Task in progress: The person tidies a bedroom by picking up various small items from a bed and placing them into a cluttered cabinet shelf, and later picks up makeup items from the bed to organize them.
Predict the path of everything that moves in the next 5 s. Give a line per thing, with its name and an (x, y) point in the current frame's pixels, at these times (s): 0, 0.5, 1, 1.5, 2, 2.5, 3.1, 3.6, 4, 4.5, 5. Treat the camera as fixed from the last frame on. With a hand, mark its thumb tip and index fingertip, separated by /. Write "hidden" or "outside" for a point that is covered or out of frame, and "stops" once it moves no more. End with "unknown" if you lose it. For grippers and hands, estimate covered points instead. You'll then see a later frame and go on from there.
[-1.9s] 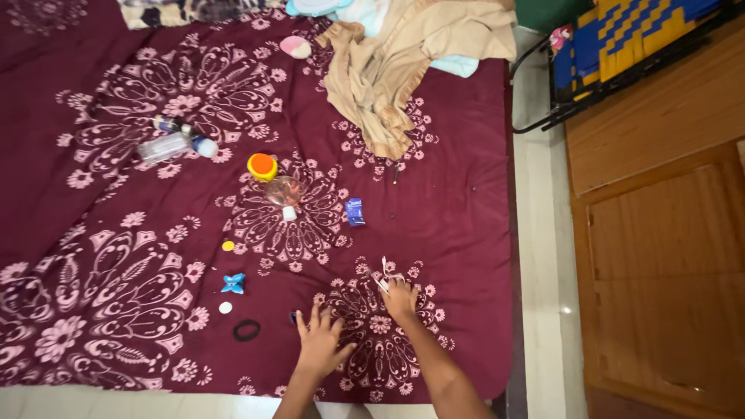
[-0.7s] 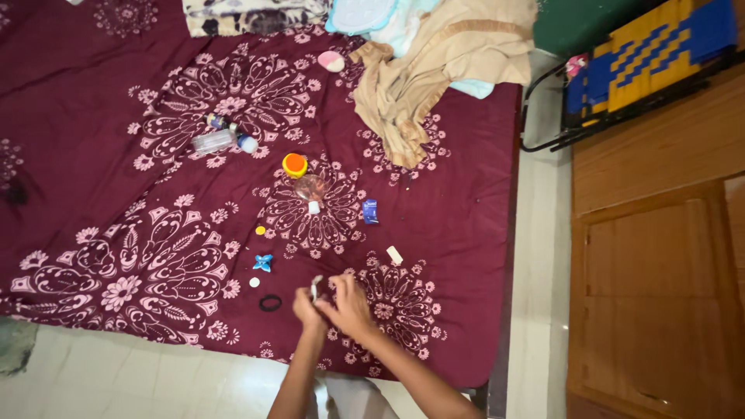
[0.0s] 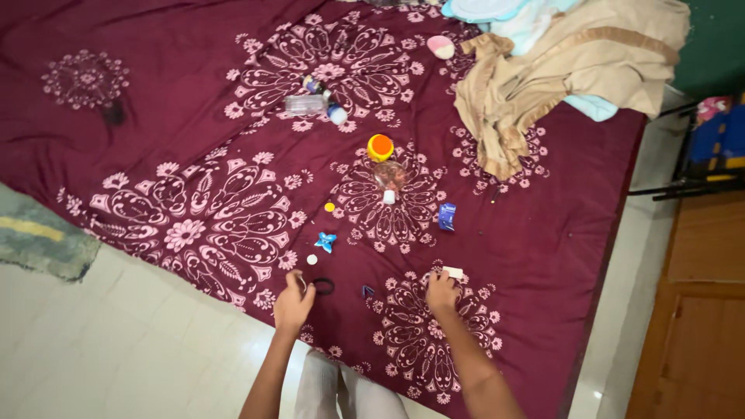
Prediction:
black hair tie: (322, 286) (339, 293) (337, 275) (315, 255) (282, 272) (292, 274) (436, 340) outside outside outside outside
blue butterfly hair clip: (326, 242) (326, 242) (326, 242) (326, 242) (340, 219) (372, 244) outside outside outside outside outside
thin white hair band: (303, 284) (329, 291) (348, 295) (330, 276) (304, 291) (311, 296) (427, 372) outside outside outside outside
left hand: (311, 284)/(298, 273) (342, 310)/(336, 282) (339, 274)/(342, 276) (319, 256)/(323, 260) (288, 274)/(293, 271) (297, 273)/(303, 270) (436, 340)/(436, 344) outside outside outside outside
right hand: (430, 284)/(435, 269) (420, 295)/(418, 281) (398, 288)/(407, 290) (363, 260)/(373, 248) (338, 234)/(354, 208) (367, 241)/(376, 232) outside outside outside outside outside

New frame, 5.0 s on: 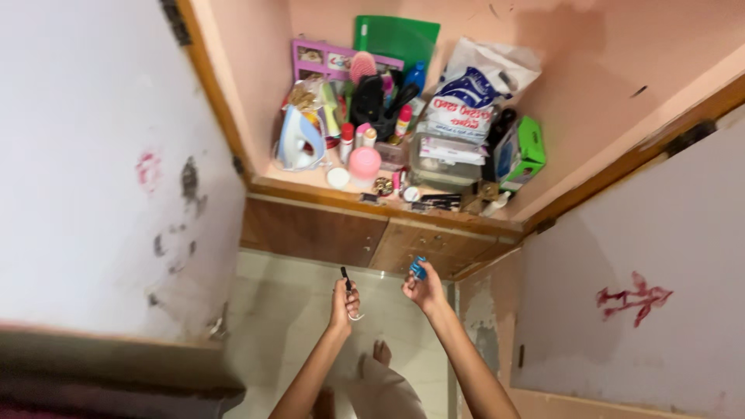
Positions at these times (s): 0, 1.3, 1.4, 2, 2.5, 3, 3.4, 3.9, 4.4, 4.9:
black hair tie: (346, 277) (400, 187) (409, 179) (458, 152) (477, 169) (443, 166) stops
blue butterfly hair clip: (418, 269) (496, 122) (501, 111) stops
thin white hair band: (356, 315) (400, 227) (404, 218) (444, 189) (427, 185) (425, 171) (432, 194) (458, 167) hidden hidden
left hand: (344, 279)/(352, 287) (396, 198)/(402, 207) (401, 189)/(407, 200) (446, 158)/(450, 172) (423, 156)/(430, 167) (419, 149)/(426, 162) (444, 157)/(446, 179) (430, 150)/(431, 165) (403, 151)/(409, 165) (432, 190)/(418, 147)
right hand: (419, 257)/(412, 267) (504, 136)/(493, 141) (497, 140)/(494, 143) (457, 177)/(452, 176) (476, 186)/(476, 186) (442, 195)/(459, 181) (448, 179)/(429, 180) (456, 165)/(457, 179) (465, 110)/(481, 118) (442, 176)/(454, 163)

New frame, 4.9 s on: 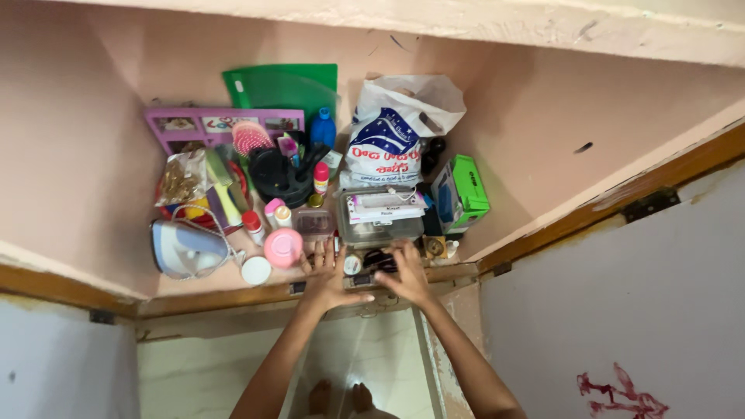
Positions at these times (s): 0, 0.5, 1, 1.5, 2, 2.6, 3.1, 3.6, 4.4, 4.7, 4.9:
left hand: (369, 301)/(340, 243) (356, 358)/(324, 298) outside outside outside unknown
right hand: (377, 276)/(387, 252) (368, 355)/(369, 295) outside outside outside outside unknown

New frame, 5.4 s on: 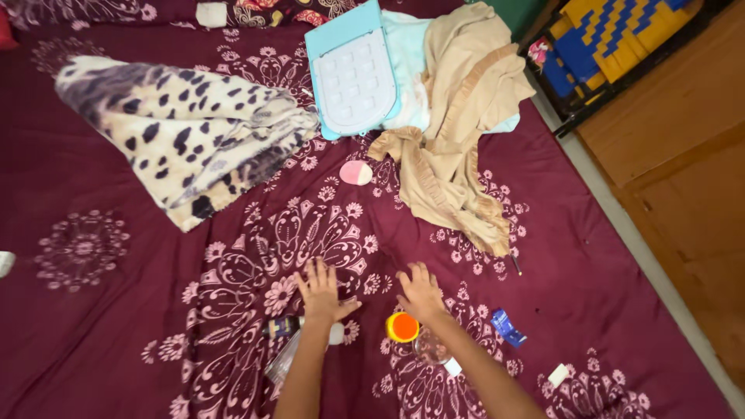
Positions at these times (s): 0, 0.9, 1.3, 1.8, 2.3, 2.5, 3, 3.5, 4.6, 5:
pink and white powder puff: (356, 172) (356, 172) (364, 208) (363, 300) (370, 338) (365, 355) (335, 390) outside outside outside
orange and yellow jar: (403, 327) (403, 327) (403, 327) (403, 327) (403, 327) (403, 327) (405, 333) outside outside outside
left hand: (357, 306)/(327, 265) (371, 325)/(325, 290) (373, 328)/(325, 298) (366, 338)/(329, 294) (368, 367)/(341, 319) (376, 361)/(360, 332) (347, 394)/(327, 390) outside outside outside
right hand: (399, 298)/(400, 274) (372, 232)/(374, 208) (356, 233)/(362, 215) (358, 322)/(360, 317) (370, 335)/(365, 346) (366, 350)/(361, 352) (395, 349)/(406, 310) outside outside outside

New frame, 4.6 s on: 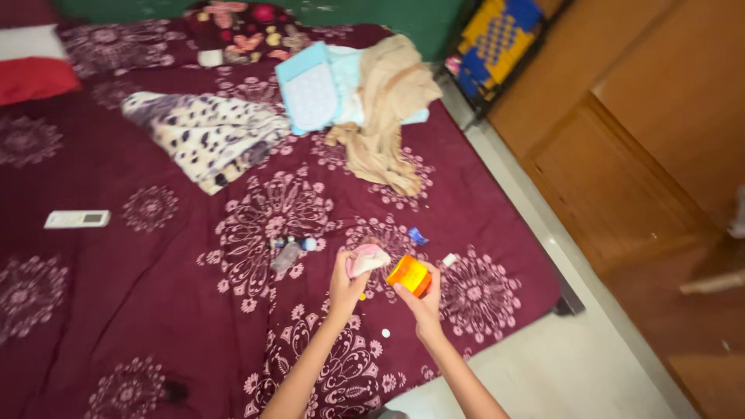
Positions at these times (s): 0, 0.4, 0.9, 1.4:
pink and white powder puff: (368, 258) (444, 299) (580, 407) outside
orange and yellow jar: (410, 276) (484, 331) outside outside
left hand: (368, 270)/(355, 258) (441, 310)/(432, 291) (561, 410)/(561, 388) outside
right hand: (397, 288)/(418, 265) (465, 338)/(491, 319) outside outside

